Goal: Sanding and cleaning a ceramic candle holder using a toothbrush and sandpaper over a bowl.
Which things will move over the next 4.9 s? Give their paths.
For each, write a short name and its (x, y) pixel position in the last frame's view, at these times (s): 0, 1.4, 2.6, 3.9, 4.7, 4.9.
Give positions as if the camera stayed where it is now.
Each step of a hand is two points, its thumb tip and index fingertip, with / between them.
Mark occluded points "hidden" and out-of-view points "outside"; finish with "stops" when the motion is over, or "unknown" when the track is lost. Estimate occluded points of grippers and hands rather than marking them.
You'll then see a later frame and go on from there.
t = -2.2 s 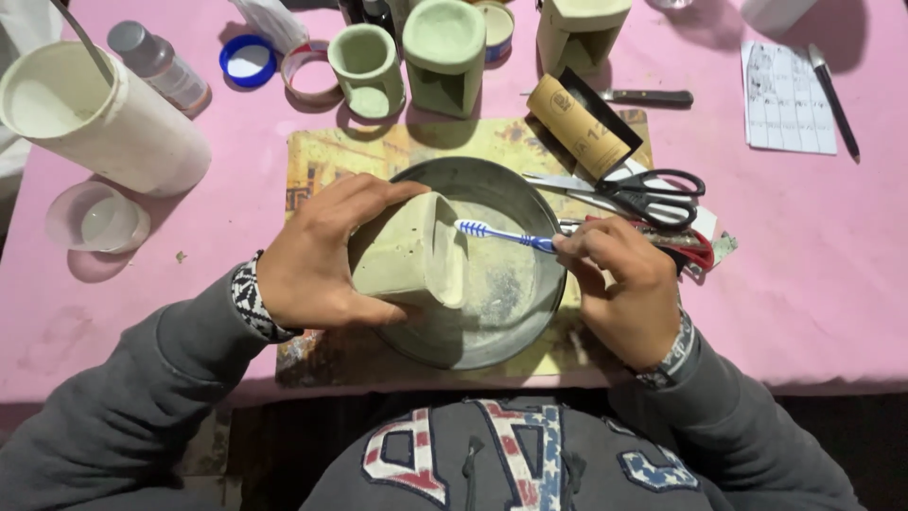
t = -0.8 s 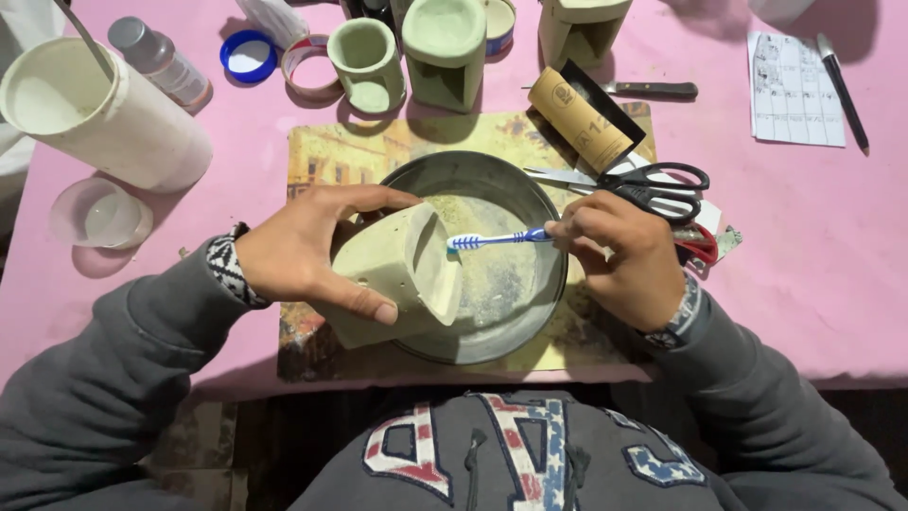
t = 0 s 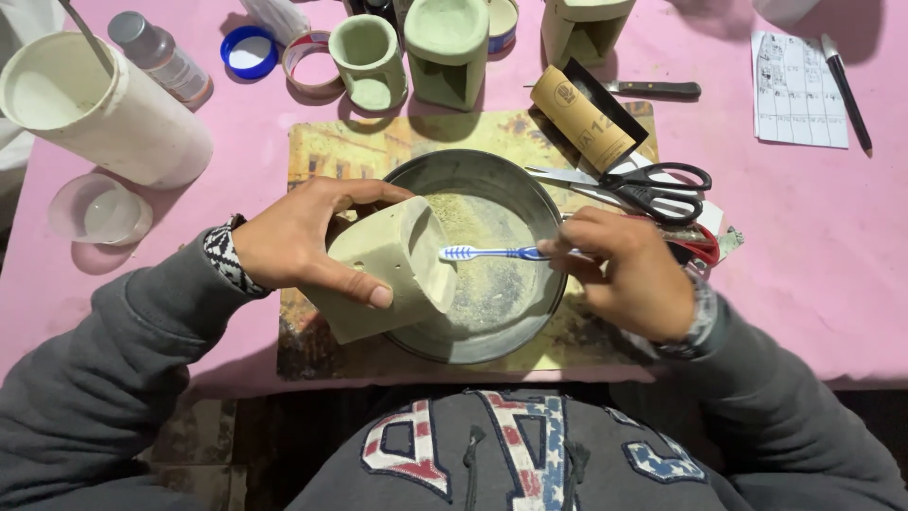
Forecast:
square cream ceramic candle holder: (383, 270) (392, 253) (450, 193) (454, 197) (433, 190) (433, 190)
blue and white toothbrush: (519, 253) (573, 224) (541, 121) (539, 138) (520, 167) (519, 174)
left hand: (383, 304)/(414, 205) (358, 317)/(400, 185) (396, 234)/(438, 119) (424, 225)/(419, 125) (439, 226)/(449, 168) (442, 225)/(458, 179)
right hand: (556, 262)/(547, 249) (603, 246)/(604, 231) (506, 235)/(483, 141) (497, 264)/(488, 137) (472, 275)/(479, 169) (474, 273)/(485, 154)

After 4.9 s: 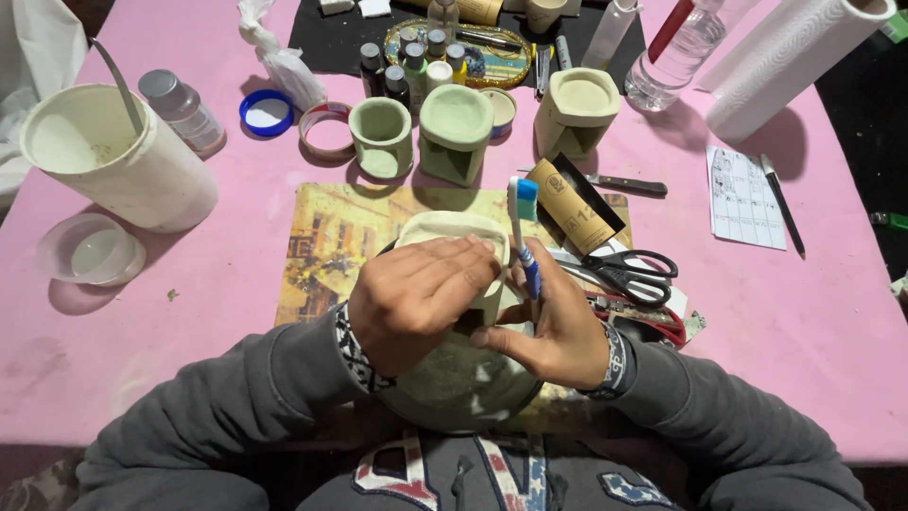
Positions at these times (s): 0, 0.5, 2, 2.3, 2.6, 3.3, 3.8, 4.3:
square cream ceramic candle holder: (457, 263) (461, 262) (472, 275) (462, 273) (450, 274) (459, 296) (450, 288) (441, 278)
blue and white toothbrush: (525, 255) (547, 240) (593, 265) (552, 256) (521, 249) (506, 239) (561, 255) (559, 244)
left hand: (467, 293)/(486, 257) (448, 281)/(461, 238) (504, 301)/(441, 202) (473, 358)/(445, 223) (437, 311)/(430, 223) (455, 322)/(440, 239) (434, 311)/(430, 226) (401, 291)/(427, 217)
right hand: (481, 335)/(497, 236) (493, 319)/(506, 262) (503, 336)/(529, 290) (494, 335)/(496, 247) (527, 291)/(524, 228) (584, 272)/(536, 253) (641, 293)/(578, 267) (627, 268)/(568, 254)

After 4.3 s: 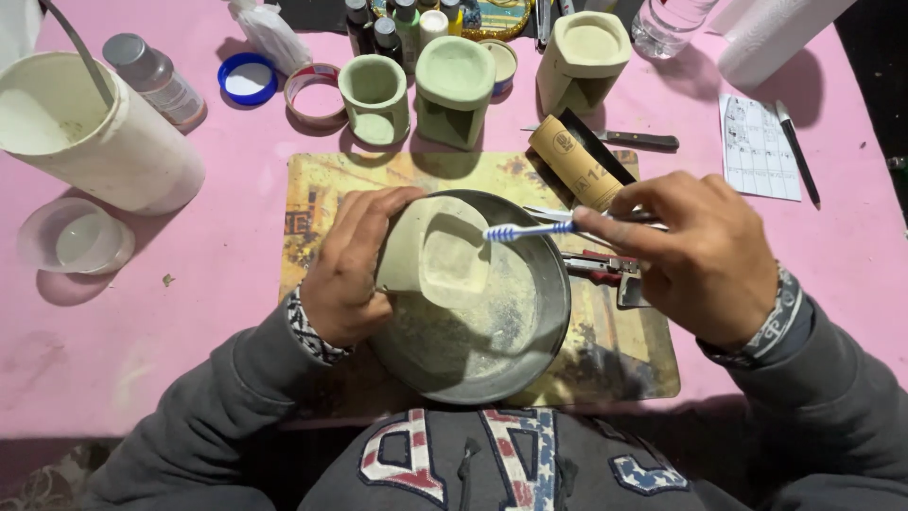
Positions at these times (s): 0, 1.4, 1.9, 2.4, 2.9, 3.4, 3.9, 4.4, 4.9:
square cream ceramic candle holder: (436, 255) (445, 306) (431, 287) (414, 277) (434, 267) (431, 260) (442, 241) (416, 257) (419, 259)
blue and white toothbrush: (567, 227) (528, 255) (540, 263) (604, 269) (607, 315) stops
small folded piece of dark sandpaper: (633, 291) (633, 291) (633, 291) (633, 291) (633, 291) (638, 298) (612, 280) (538, 199) (528, 190)
left hand: (394, 271)/(416, 189) (391, 305)/(453, 244) (396, 295)/(427, 232) (389, 289)/(414, 264) (387, 260)/(430, 233) (361, 213)/(440, 214) (407, 217)/(456, 211) (378, 241)/(436, 237) (389, 248)/(440, 243)
right hand: (641, 236)/(576, 223) (569, 279)/(531, 248) (601, 291)/(550, 251) (615, 292)/(608, 261) (635, 297)/(637, 268) (618, 315)/(623, 278) (638, 253)/(614, 251) (543, 208)/(496, 199) (523, 208)/(513, 167)

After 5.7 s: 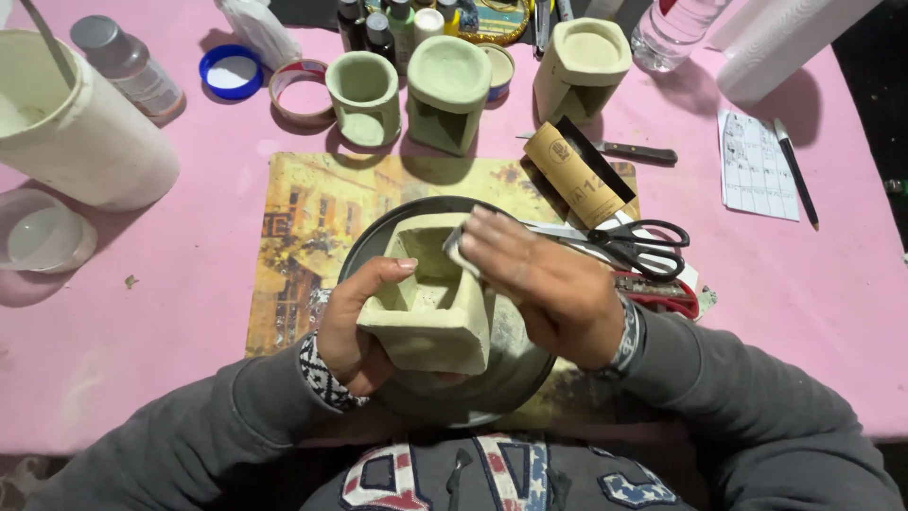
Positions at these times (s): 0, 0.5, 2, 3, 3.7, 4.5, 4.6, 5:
small folded piece of dark sandpaper: (463, 248) (457, 255) (464, 228) (439, 299) (454, 272) (459, 226) (445, 288) (500, 191)
left hand: (404, 262)/(459, 268) (402, 285)/(461, 285) (396, 287)/(460, 280) (391, 284)/(446, 272) (391, 294)/(412, 291) (391, 291)/(448, 281) (391, 292)/(442, 280) (386, 285)/(419, 277)
right hand: (520, 271)/(469, 244) (519, 283)/(462, 266) (531, 271)/(468, 232) (505, 308)/(453, 286) (528, 291)/(468, 250) (525, 279)/(465, 236) (505, 297)/(459, 265) (553, 229)/(503, 186)

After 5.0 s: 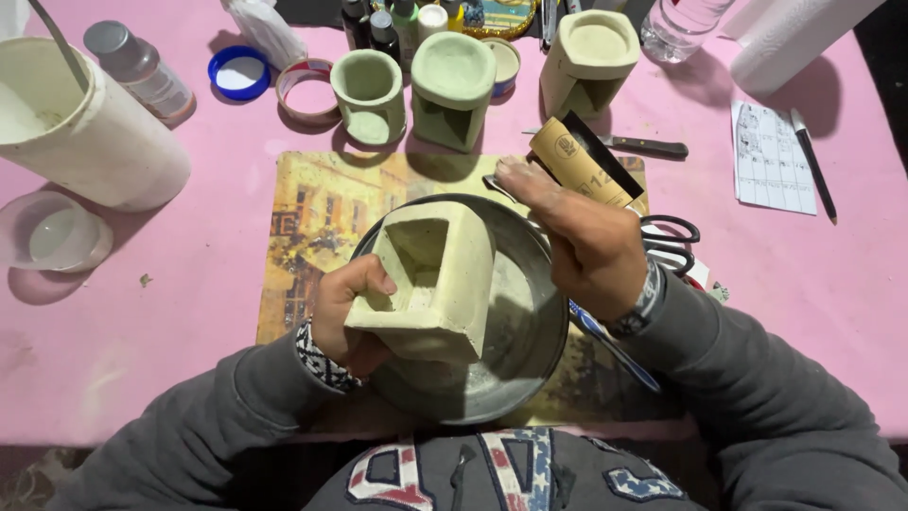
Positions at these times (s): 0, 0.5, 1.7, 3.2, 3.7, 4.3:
square cream ceramic candle holder: (424, 281) (425, 297) (408, 263) (415, 282) (416, 274) (416, 274)
small folded piece of dark sandpaper: (501, 185) (473, 220) (433, 303) (458, 216) (434, 308) (433, 298)
left hand: (389, 280)/(422, 272) (391, 289)/(430, 279) (394, 286)/(389, 270) (387, 274)/(407, 269) (383, 272)/(398, 269) (385, 269)/(430, 263)
right hand: (556, 223)/(504, 179) (535, 245)/(489, 205) (489, 288)/(448, 279) (515, 258)/(462, 227) (478, 328)/(441, 315) (495, 306)/(451, 285)

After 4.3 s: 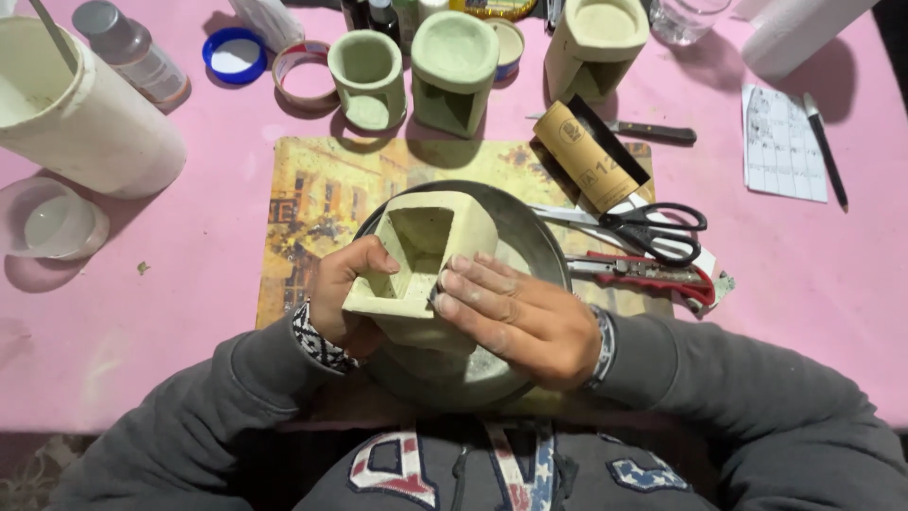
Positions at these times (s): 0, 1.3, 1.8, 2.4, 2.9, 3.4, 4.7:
square cream ceramic candle holder: (421, 267) (411, 259) (411, 260) (410, 255) (404, 246) (393, 269) (449, 306)
small folded piece of dark sandpaper: (438, 291) (453, 282) (455, 263) (472, 194) (454, 258) (491, 266) (501, 251)
left hand: (390, 261)/(436, 255) (370, 259)/(433, 231) (370, 256)/(430, 230) (369, 252)/(438, 230) (362, 246)/(433, 220) (377, 270)/(327, 191) (451, 365)/(431, 239)
right hand: (501, 300)/(456, 278) (496, 317)/(453, 297) (525, 292)/(469, 242) (510, 248)/(477, 185) (503, 294)/(454, 267) (496, 256)/(462, 238) (502, 255)/(465, 235)

